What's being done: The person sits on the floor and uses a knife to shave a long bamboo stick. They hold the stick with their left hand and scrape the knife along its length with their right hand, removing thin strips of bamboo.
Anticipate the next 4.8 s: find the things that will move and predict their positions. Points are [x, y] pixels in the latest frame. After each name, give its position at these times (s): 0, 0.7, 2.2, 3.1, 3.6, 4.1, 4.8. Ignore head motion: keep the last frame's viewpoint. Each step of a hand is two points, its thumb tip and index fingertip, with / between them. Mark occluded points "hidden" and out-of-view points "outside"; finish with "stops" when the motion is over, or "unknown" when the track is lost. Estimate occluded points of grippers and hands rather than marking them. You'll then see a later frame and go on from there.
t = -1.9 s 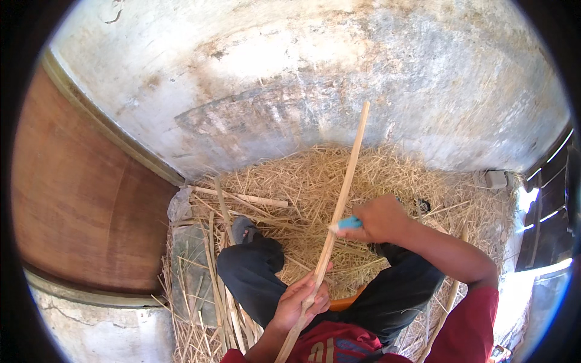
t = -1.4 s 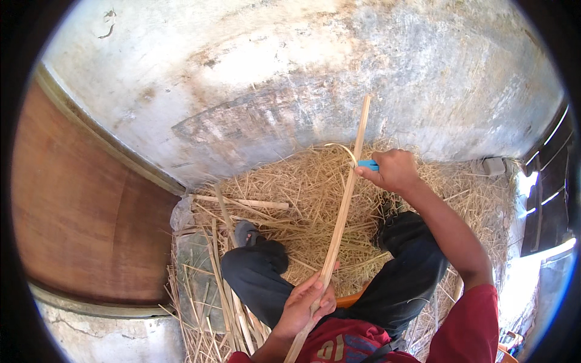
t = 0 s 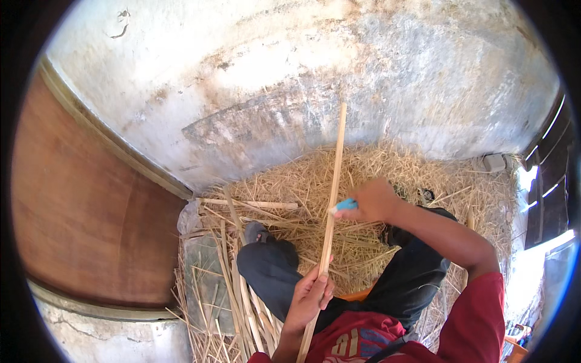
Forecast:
long bamboo stick: [328, 238] [352, 247] [351, 229] [329, 209] [332, 200] [323, 205] [338, 228]
blue utility knife: [347, 205] [404, 133] [363, 221] [353, 189] [345, 195] [345, 172] [407, 125]
left hand: [324, 276]/[330, 258] [342, 291]/[349, 276] [339, 261]/[338, 264] [328, 235]/[324, 247] [330, 235]/[329, 233] [320, 236]/[317, 234] [328, 257]/[325, 251]
right hand: [338, 224]/[362, 206] [394, 125]/[410, 146] [351, 229]/[374, 225] [344, 200]/[369, 194] [337, 205]/[363, 199] [334, 182]/[358, 174] [401, 114]/[417, 129]

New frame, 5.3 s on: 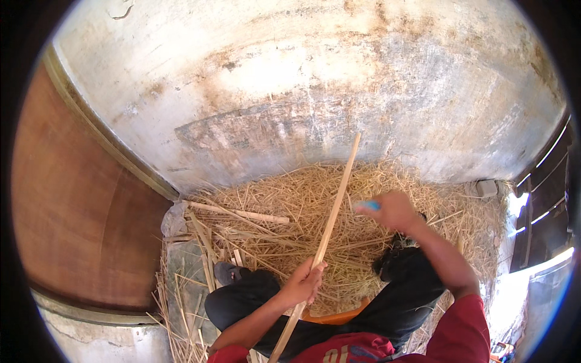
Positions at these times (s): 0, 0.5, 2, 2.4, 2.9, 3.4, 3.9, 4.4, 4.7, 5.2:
long bamboo stick: [321, 250] [326, 245] [337, 236] [354, 253] [335, 248] [334, 242] [336, 245] [333, 238] [335, 238] [351, 250]
blue utility knife: [370, 205] [347, 221] [366, 176] [413, 153] [389, 193] [361, 202] [363, 204] [359, 200] [370, 180] [421, 146]
left hand: [320, 266]/[325, 268] [326, 267]/[330, 270] [334, 277]/[331, 277] [338, 294]/[335, 292] [333, 276]/[335, 267] [330, 276]/[330, 268] [327, 284]/[326, 275] [326, 277]/[323, 268] [326, 277]/[323, 270] [335, 286]/[332, 276]
right hand: [358, 209]/[380, 214] [337, 231]/[360, 224] [354, 185]/[376, 179] [406, 148]/[422, 158] [375, 197]/[395, 201] [350, 212]/[373, 209] [352, 213]/[377, 211] [348, 213]/[373, 201] [359, 188]/[382, 180] [416, 139]/[430, 152]

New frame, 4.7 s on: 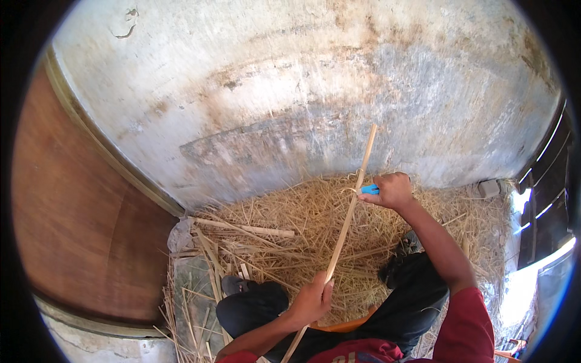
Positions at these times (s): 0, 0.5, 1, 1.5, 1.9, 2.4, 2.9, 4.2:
long bamboo stick: [339, 247] [355, 258] [339, 251] [330, 245] [326, 253] [323, 247] [328, 254] [330, 239]
blue utility knife: [370, 190] [418, 153] [370, 209] [343, 246] [340, 252] [343, 227] [344, 243] [350, 237]
left hand: [331, 285]/[328, 279] [340, 294]/[337, 285] [331, 281]/[332, 290] [322, 276]/[325, 292] [317, 274]/[321, 289] [322, 264]/[323, 279] [326, 276]/[325, 290] [334, 278]/[327, 256]
right hand: [359, 198]/[381, 188] [413, 146]/[428, 158] [359, 217]/[382, 215] [336, 254]/[360, 238] [331, 265]/[356, 253] [334, 241]/[359, 224] [337, 257]/[362, 242] [342, 247]/[366, 234]

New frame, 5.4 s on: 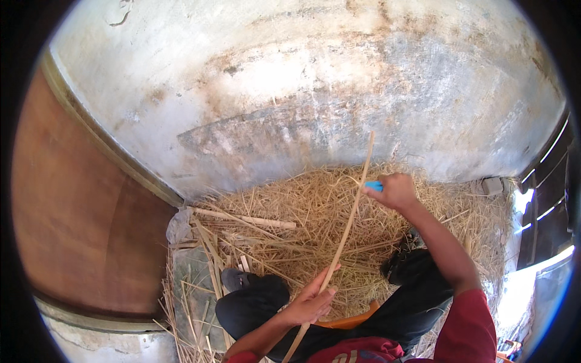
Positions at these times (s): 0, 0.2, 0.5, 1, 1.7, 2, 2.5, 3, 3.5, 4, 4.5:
long bamboo stick: [340, 250] [344, 261] [359, 254] [334, 239] [336, 247] [330, 247] [347, 249] [352, 253] [336, 243] [345, 252] [342, 250]
blue utility knife: [374, 186] [397, 161] [385, 180] [358, 222] [367, 187] [347, 239] [390, 170] [377, 196] [358, 228] [390, 171] [381, 184]
left hand: [334, 290]/[338, 267] [340, 292]/[344, 270] [343, 296]/[339, 271] [323, 268]/[328, 252] [325, 279]/[328, 260] [324, 277]/[324, 259] [333, 288]/[334, 268] [337, 291]/[336, 270] [331, 279]/[327, 258] [336, 285]/[332, 262] [333, 290]/[328, 267]
right hand: [361, 194]/[382, 190] [384, 160]/[401, 168] [442, 157]/[449, 172] [348, 236]/[372, 220] [355, 193]/[378, 196] [340, 245]/[365, 232] [381, 171]/[401, 176] [431, 158]/[441, 173] [348, 243]/[372, 234] [372, 182]/[393, 189] [368, 192]/[388, 197]

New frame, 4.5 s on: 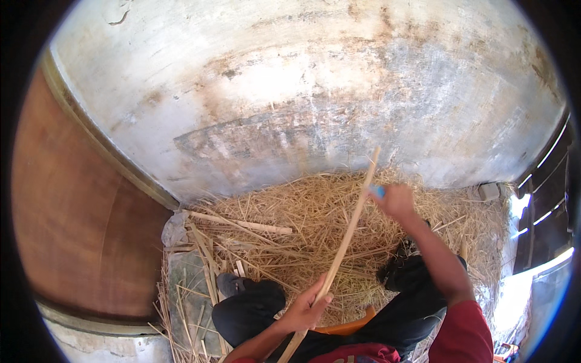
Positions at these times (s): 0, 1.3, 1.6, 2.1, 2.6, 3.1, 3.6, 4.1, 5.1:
long bamboo stick: [339, 258] [336, 249] [332, 250] [331, 253] [331, 248] [352, 270] [331, 249] [329, 255] [339, 259]
blue utility knife: [378, 191] [351, 249] [354, 232] [347, 247] [357, 214] [427, 158] [354, 246] [347, 241] [381, 181]
left hand: [329, 298]/[325, 275] [324, 284]/[330, 265] [321, 285]/[328, 266] [325, 292]/[320, 266] [330, 282]/[324, 255] [337, 305]/[335, 280] [329, 284]/[322, 257] [328, 292]/[320, 263] [333, 299]/[327, 272]
right hand: [365, 199]/[385, 204] [342, 253]/[366, 239] [343, 245]/[368, 235] [336, 261]/[361, 249] [345, 228]/[371, 214] [418, 152]/[428, 162] [344, 261]/[370, 245] [338, 257]/[362, 239] [370, 184]/[391, 184]

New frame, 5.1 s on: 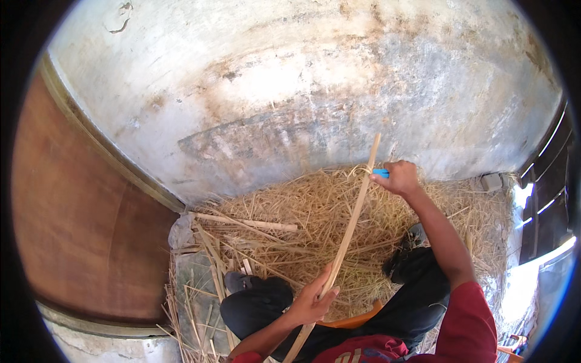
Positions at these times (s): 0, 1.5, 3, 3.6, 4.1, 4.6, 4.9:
long bamboo stick: [342, 250] [332, 242] [324, 247] [328, 244] [333, 245] [344, 253] [346, 255]
blue utility knife: [381, 173] [357, 210] [342, 234] [348, 223] [356, 217] [394, 159] [406, 150]
left hand: [338, 291]/[331, 264] [327, 286]/[321, 258] [325, 287]/[318, 259] [327, 285]/[319, 256] [327, 291]/[321, 261] [332, 297]/[328, 268] [339, 291]/[333, 261]
right hand: [370, 177]/[391, 176] [343, 223]/[365, 211] [337, 236]/[362, 228] [338, 236]/[361, 222] [345, 232]/[370, 218] [382, 160]/[400, 165] [397, 147]/[414, 155]

